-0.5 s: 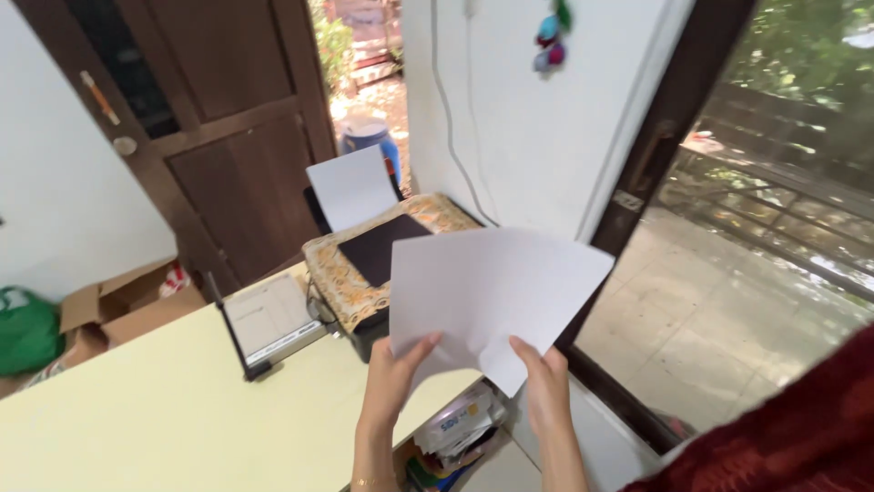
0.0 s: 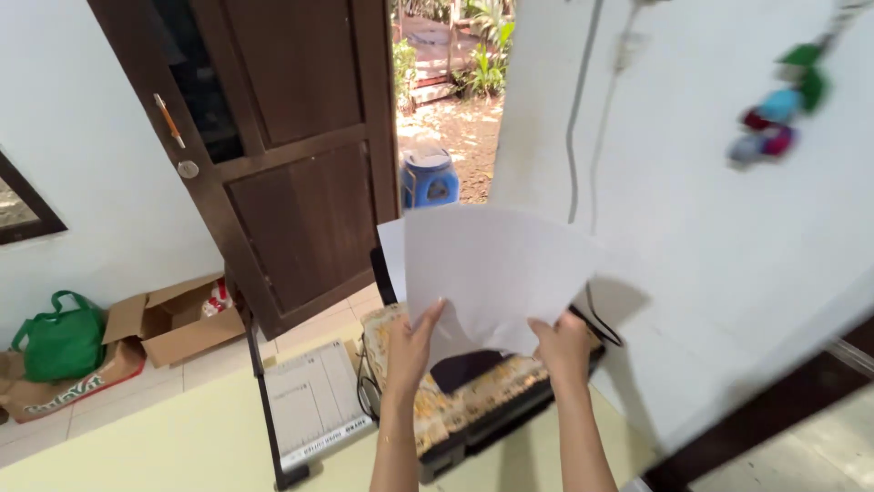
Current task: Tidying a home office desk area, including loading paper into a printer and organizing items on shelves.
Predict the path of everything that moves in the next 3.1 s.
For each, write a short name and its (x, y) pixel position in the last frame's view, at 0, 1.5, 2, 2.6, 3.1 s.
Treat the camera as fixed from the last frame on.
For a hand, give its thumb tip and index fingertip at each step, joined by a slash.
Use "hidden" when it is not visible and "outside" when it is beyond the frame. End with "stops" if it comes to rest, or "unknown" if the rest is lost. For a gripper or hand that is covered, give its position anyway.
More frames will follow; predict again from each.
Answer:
stack of white paper sheets: (492, 280) (407, 231) (408, 232) (402, 234) (401, 228)
left hand: (438, 301)/(448, 309) (376, 259)/(379, 258) (381, 265)/(378, 268) (371, 249)/(358, 237) (385, 226)/(372, 194)
right hand: (533, 326)/(537, 316) (447, 235)/(446, 236) (445, 254)/(452, 252) (439, 242)/(457, 219) (415, 226)/(400, 193)

